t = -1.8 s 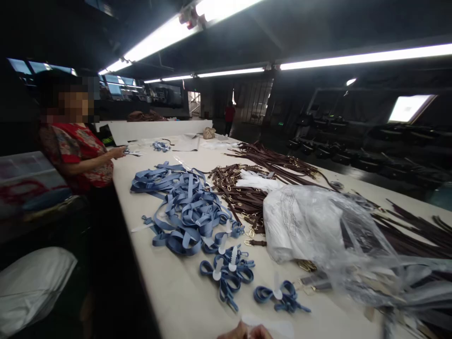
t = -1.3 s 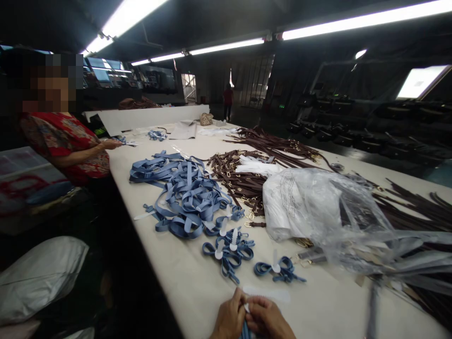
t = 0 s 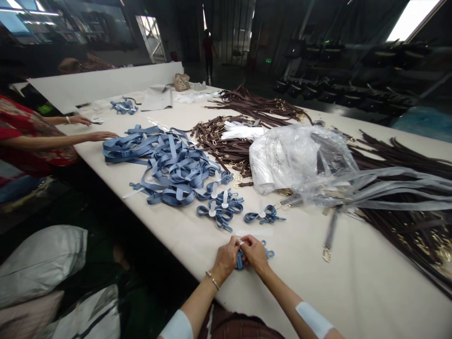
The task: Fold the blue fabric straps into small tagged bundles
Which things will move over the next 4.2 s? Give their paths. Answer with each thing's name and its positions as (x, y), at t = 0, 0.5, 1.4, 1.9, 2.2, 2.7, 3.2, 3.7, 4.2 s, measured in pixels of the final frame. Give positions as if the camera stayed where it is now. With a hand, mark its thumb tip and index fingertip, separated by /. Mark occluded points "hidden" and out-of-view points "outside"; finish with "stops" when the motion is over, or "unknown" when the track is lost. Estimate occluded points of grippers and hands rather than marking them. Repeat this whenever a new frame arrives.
blue fabric strap: (242, 257) (244, 258) (260, 269) (257, 261) (264, 261) (268, 267) (248, 258) (244, 191) (244, 191)
blue fabric strap: hidden hidden hidden hidden hidden hidden hidden (184, 185) (199, 180)
left hand: (237, 245)/(239, 245) (240, 249)/(243, 247) (251, 249)/(257, 251) (257, 252)/(256, 256) (269, 267)/(264, 256) (267, 283)/(266, 257) (232, 255)/(241, 245) (196, 179)/(197, 173) (202, 195)/(201, 196)
right hand: (242, 245)/(241, 242) (241, 244)/(242, 244) (255, 241)/(255, 243) (265, 231)/(261, 230) (264, 244)/(262, 244) (270, 241)/(267, 240) (235, 213)/(240, 216) (244, 201)/(253, 201) (209, 179)/(205, 189)

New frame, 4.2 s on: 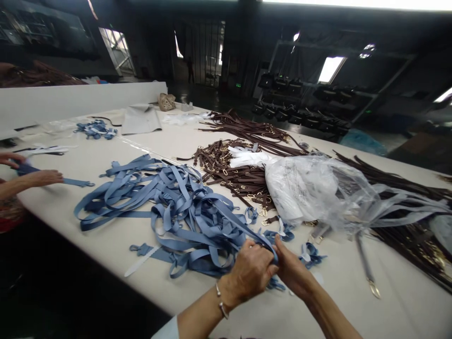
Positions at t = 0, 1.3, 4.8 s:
blue fabric strap: (254, 237) (270, 176) outside
left hand: (274, 263)/(270, 264) (193, 193)/(196, 184) (308, 268)/(303, 259)
right hand: (273, 238)/(265, 249) (284, 154)/(280, 138) unknown

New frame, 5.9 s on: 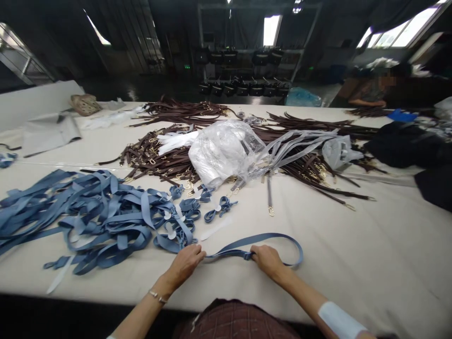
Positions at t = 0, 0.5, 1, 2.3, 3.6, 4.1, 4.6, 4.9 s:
blue fabric strap: (247, 246) (241, 253) (225, 256) (226, 253) (232, 270) (236, 264) (234, 269) (236, 273)
left hand: (198, 256)/(203, 258) (197, 272)/(208, 270) (201, 258)/(212, 247) (226, 255)/(228, 248) (224, 255)/(231, 257) (235, 282)/(234, 259) (230, 279)/(235, 270) (238, 299)/(231, 279)
right hand: (256, 256)/(252, 252) (244, 248)/(244, 247) (247, 249)/(234, 241) (233, 278)/(236, 278) (234, 262)/(226, 260) (236, 255)/(236, 258) (234, 258)/(230, 253) (233, 259)/(234, 261)

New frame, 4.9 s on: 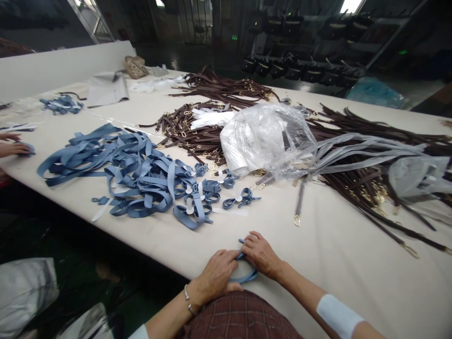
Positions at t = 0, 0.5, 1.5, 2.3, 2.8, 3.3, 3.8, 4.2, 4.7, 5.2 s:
blue fabric strap: (244, 266) (241, 269) (239, 245) (243, 240) (225, 231) (253, 233) (245, 230) (240, 234) stops
white tag strip: (231, 212) (231, 212) (231, 212) (230, 214) (272, 237) (261, 259) (240, 242) (234, 226) (234, 233) (232, 234)
left hand: (241, 292)/(238, 270) (236, 268)/(237, 267) (237, 245)/(237, 244) (235, 241)/(235, 241) (227, 224)/(225, 230) (248, 234)/(247, 220) (233, 233)/(233, 232) (231, 227)/(232, 232) (227, 226)/(229, 226) (230, 230)/(230, 229)
right hand: (243, 253)/(244, 255) (243, 292)/(239, 256) (247, 246)/(245, 247) (237, 208)/(236, 210) (263, 224)/(264, 223) (248, 243)/(246, 239) (241, 249)/(247, 251) (236, 229)/(241, 229) (235, 233)/(240, 234) (234, 227)/(235, 230)

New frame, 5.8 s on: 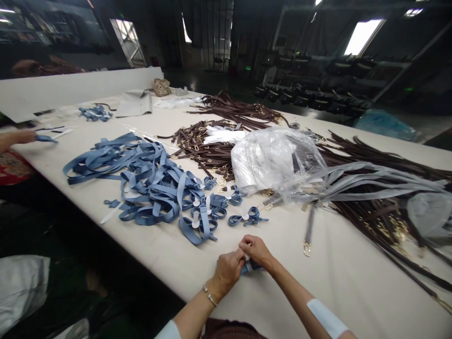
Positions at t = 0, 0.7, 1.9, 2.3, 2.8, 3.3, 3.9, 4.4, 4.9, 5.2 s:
blue fabric strap: (249, 265) (244, 248) (265, 283) (262, 299) (260, 235) (269, 237) (256, 226) stops
white tag strip: (246, 260) (252, 249) (258, 262) (255, 277) (263, 229) (271, 231) hidden hidden hidden hidden
blue fabric strap: hidden hidden hidden hidden (197, 225) (194, 224) (197, 227) (244, 229) (240, 204) (187, 191)
left hand: (241, 261)/(245, 262) (237, 244)/(249, 265) (246, 274)/(256, 271) (252, 310)/(261, 293) (222, 245)/(232, 229) (194, 243)/(198, 241) (213, 250)/(211, 248) (180, 211)/(182, 213) (182, 184)/(183, 192) (199, 184)/(203, 185)
right hand: (241, 246)/(244, 249) (251, 232)/(252, 238) (258, 247)/(260, 257) (252, 259)/(256, 267) (265, 226)/(265, 225) (266, 238)/(270, 236) (214, 218)/(212, 221) unknown

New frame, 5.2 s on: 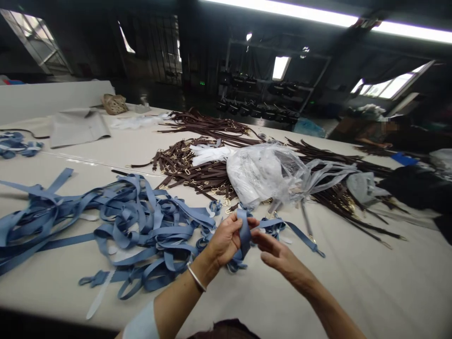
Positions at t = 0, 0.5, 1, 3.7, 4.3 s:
blue fabric strap: (245, 231) (254, 232) (325, 215) (289, 255) (282, 284)
left hand: (245, 219)/(246, 218) (257, 237)/(257, 232) (247, 259)/(244, 266) (224, 237)/(219, 236) (236, 272)/(236, 278)
right hand: (260, 255)/(251, 235) (259, 243)/(253, 240) (336, 198)/(333, 190) (371, 280)/(385, 282) (333, 317)/(318, 289)

